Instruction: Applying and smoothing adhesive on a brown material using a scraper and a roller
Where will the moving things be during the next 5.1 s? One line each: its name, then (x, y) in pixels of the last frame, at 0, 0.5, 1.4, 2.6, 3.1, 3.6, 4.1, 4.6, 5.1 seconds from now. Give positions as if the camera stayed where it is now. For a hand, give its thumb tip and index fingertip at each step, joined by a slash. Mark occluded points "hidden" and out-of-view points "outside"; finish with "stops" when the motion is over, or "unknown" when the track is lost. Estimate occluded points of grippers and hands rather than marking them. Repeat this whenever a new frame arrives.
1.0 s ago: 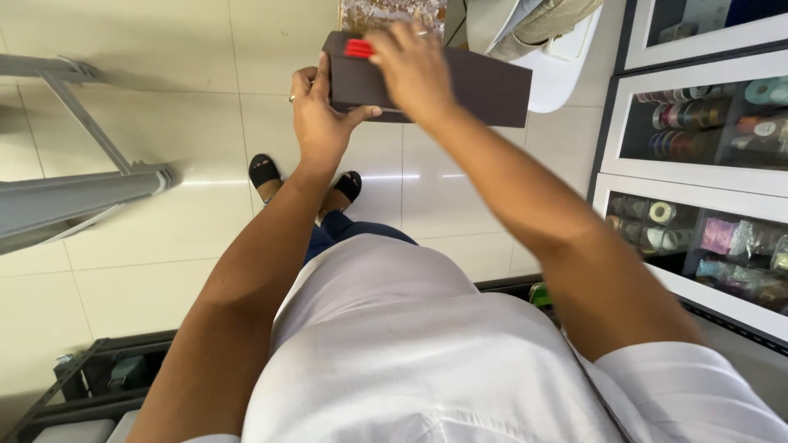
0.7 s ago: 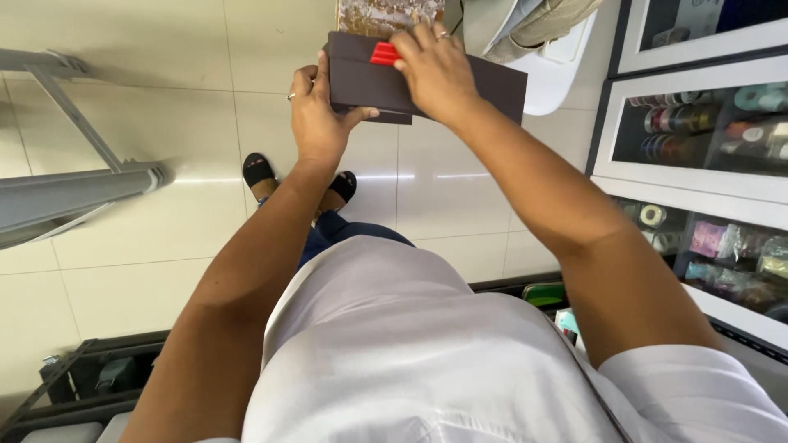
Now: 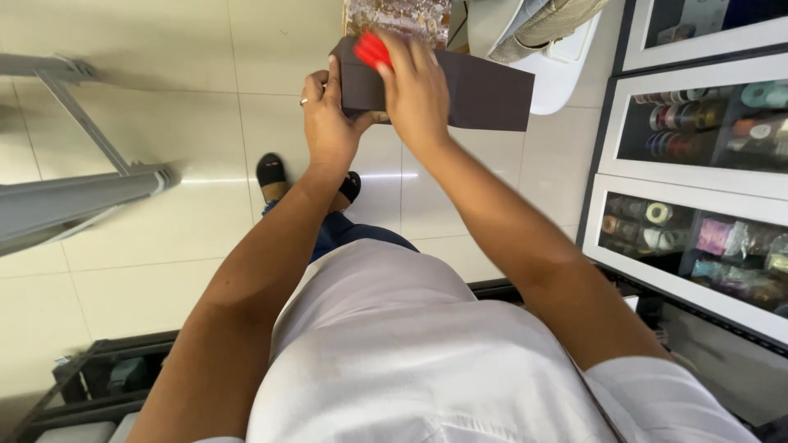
red plastic scraper: (372, 50) (407, 61) (412, 85) (348, 66) (425, 68) (416, 60) (344, 94) (343, 62) (346, 108)
left hand: (387, 112)/(328, 56) (369, 115)/(327, 49) (374, 108)/(330, 46) (355, 100)/(332, 51) (369, 114)/(328, 47) (376, 111)/(328, 43) (367, 112)/(331, 46) stops
right hand: (383, 64)/(383, 36) (403, 79)/(418, 51) (418, 113)/(431, 91) (350, 71)/(378, 65) (416, 87)/(430, 67) (422, 85)/(419, 65) (379, 93)/(355, 76) (372, 73)/(357, 61) (379, 106)/(359, 98)

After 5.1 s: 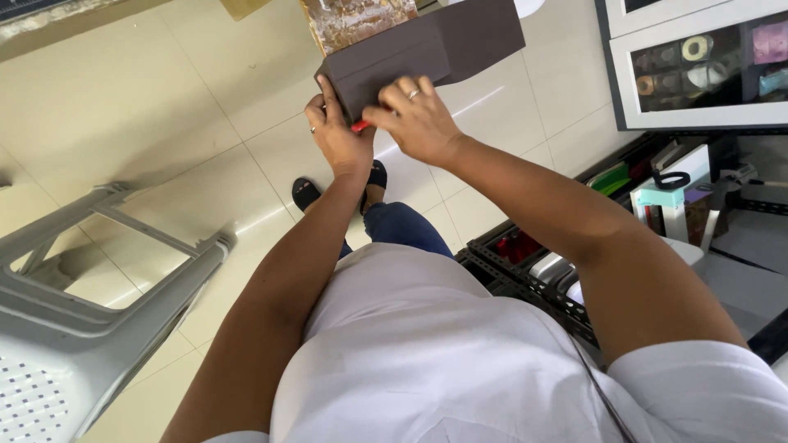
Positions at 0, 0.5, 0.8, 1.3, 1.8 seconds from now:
red plastic scraper: (361, 126) (359, 118) (361, 120) (437, 47) (348, 74)
left hand: (372, 114)/(319, 79) (378, 115)/(321, 82) (374, 115)/(321, 80) (383, 112)/(318, 81) (340, 96)/(333, 88)
right hand: (387, 109)/(367, 111) (386, 102)/(364, 98) (386, 103)/(364, 102) (429, 68)/(441, 36) (370, 83)/(372, 51)

